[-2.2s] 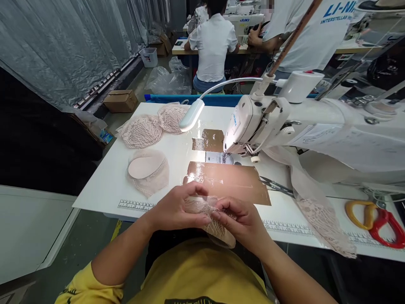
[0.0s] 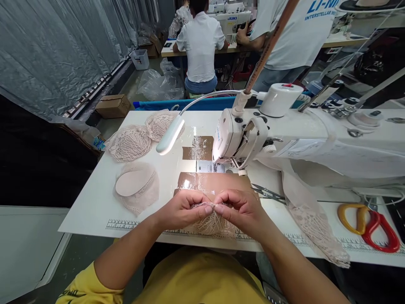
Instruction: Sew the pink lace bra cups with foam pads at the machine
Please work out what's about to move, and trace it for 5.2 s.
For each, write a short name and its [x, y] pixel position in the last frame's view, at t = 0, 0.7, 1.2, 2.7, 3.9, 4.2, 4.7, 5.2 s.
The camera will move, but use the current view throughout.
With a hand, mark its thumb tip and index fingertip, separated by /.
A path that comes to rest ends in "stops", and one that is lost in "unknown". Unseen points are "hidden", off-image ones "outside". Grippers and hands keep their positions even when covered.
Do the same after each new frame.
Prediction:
pink lace bra cup with foam pad: [212, 222] [189, 173] [194, 185] [195, 170] [197, 202] [203, 203] [200, 198] [194, 187]
left hand: [213, 210]/[206, 219] [199, 176]/[200, 182] [214, 184]/[214, 187] [199, 181]/[211, 176] [197, 172]/[199, 173] [212, 189]/[217, 183] [207, 183]/[217, 173] [206, 191]/[215, 185]
right hand: [214, 206]/[218, 212] [229, 186]/[221, 186] [224, 186]/[215, 184] [227, 182]/[215, 175] [224, 188]/[215, 189] [227, 186]/[216, 179] [226, 183]/[216, 179] [230, 182]/[220, 180]

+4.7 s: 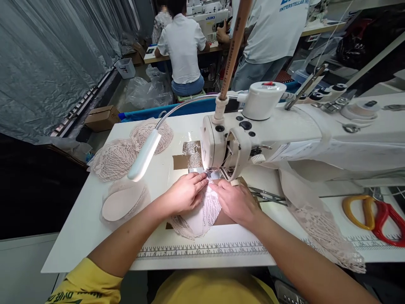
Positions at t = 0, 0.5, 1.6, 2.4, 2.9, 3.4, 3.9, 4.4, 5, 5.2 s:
pink lace bra cup with foam pad: [196, 211] [188, 200] [185, 199] [186, 197] [185, 198] [185, 197] [186, 194] [183, 178] [182, 173] [181, 173]
left hand: [201, 194]/[210, 181] [200, 204]/[209, 196] [197, 202]/[197, 206] [202, 210]/[210, 207] [203, 209]/[213, 204] [200, 204]/[208, 196] [199, 200]/[209, 188] [198, 186]/[208, 180] [198, 181]/[208, 176] [198, 182]/[208, 175]
right hand: [222, 192]/[210, 188] [226, 190]/[214, 188] [219, 206]/[211, 198] [227, 215]/[214, 212] [226, 209]/[215, 204] [227, 209]/[217, 208] [228, 205]/[216, 204] [222, 193]/[212, 190] [221, 188]/[209, 181] [221, 189]/[209, 182]

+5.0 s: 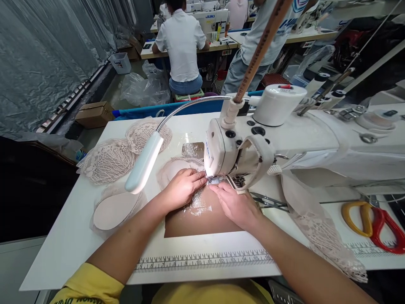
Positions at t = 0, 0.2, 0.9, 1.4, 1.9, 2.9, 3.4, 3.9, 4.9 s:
pink lace bra cup with foam pad: [181, 177] [181, 176] [190, 203] [190, 200] [189, 191] [189, 182] [187, 179] stops
left hand: [198, 186]/[209, 180] [198, 186]/[209, 179] [201, 198]/[208, 190] [200, 197]/[210, 186] [202, 197]/[211, 186] [204, 197]/[209, 186] [205, 201]/[210, 194] [207, 200]/[212, 191] [206, 203]/[211, 198]

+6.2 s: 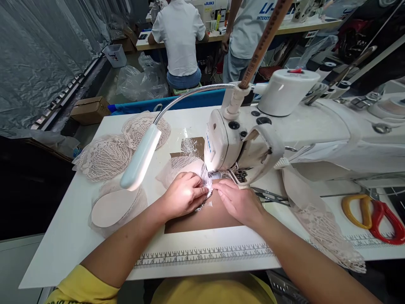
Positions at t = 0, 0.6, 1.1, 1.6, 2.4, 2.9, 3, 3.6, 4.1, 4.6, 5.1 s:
pink lace bra cup with foam pad: [185, 176] [182, 172] [181, 171] [179, 164] [162, 166] stops
pink lace bra cup with foam pad: [118, 208] [118, 208] [118, 208] [118, 208] [113, 222] [205, 220] [205, 215] [202, 214] [197, 208] [190, 199] [189, 197]
left hand: [207, 196]/[208, 192] [206, 193]/[208, 185] [206, 189]/[209, 183] [195, 176]/[199, 169] [106, 217]/[103, 217] [200, 195]/[194, 196] [195, 184]/[193, 185] [206, 200]/[209, 187] [204, 196]/[208, 179] [207, 201]/[210, 191] [205, 196]/[207, 187]
right hand: [223, 191]/[211, 187] [221, 190]/[209, 186] [222, 188]/[210, 182] [221, 189]/[209, 184] [219, 190]/[211, 185] [218, 204]/[215, 208] [217, 202]/[215, 208] [216, 194]/[211, 188] [217, 191]/[212, 184] [223, 186]/[213, 183] [223, 189]/[210, 185]

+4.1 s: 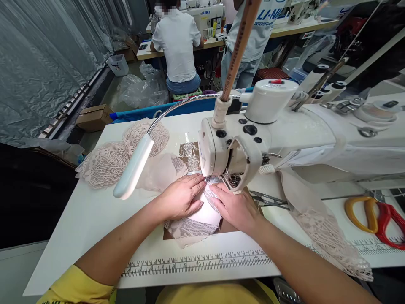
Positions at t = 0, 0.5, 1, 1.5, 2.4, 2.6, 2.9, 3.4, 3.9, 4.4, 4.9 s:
pink lace bra cup with foam pad: [196, 213] [188, 204] [187, 202] [185, 200] [189, 192] [189, 190] [188, 188] [187, 181] stops
left hand: [202, 201]/[206, 184] [205, 206]/[208, 196] [202, 201]/[205, 192] [201, 200]/[211, 192] [200, 193]/[208, 186] [201, 192]/[209, 184] [201, 190]/[206, 181] [199, 196]/[201, 194] [198, 197]/[207, 189] [200, 197]/[207, 190] [203, 196]/[207, 183]
right hand: [214, 196]/[210, 189] [221, 191]/[210, 188] [220, 193]/[208, 190] [223, 190]/[212, 186] [219, 192]/[210, 187] [218, 191]/[208, 187] [215, 190]/[208, 185] [220, 196]/[206, 191] [224, 194]/[208, 187] [224, 199]/[208, 194] [226, 196]/[210, 187]

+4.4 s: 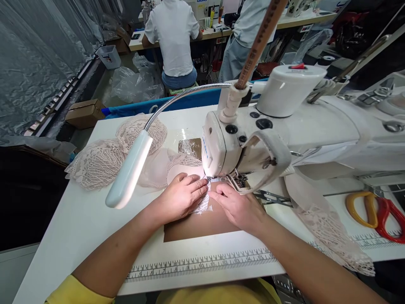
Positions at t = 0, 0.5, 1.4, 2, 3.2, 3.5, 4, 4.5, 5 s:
pink lace bra cup with foam pad: [188, 180] [187, 179] [186, 176] [186, 177] [186, 174] [185, 172] [182, 169] [185, 189] [184, 190]
left hand: [201, 197]/[209, 189] [204, 196]/[209, 182] [201, 192]/[195, 197] [201, 201]/[208, 196] [199, 196]/[209, 185] [199, 192]/[208, 183] [196, 186]/[206, 180] unknown
right hand: [226, 197]/[210, 193] [228, 194]/[211, 186] [223, 199]/[210, 194] [225, 204]/[213, 203] [227, 200]/[214, 198] [228, 193]/[210, 185] [225, 193]/[209, 185] [223, 191]/[211, 184] [223, 194]/[209, 187]

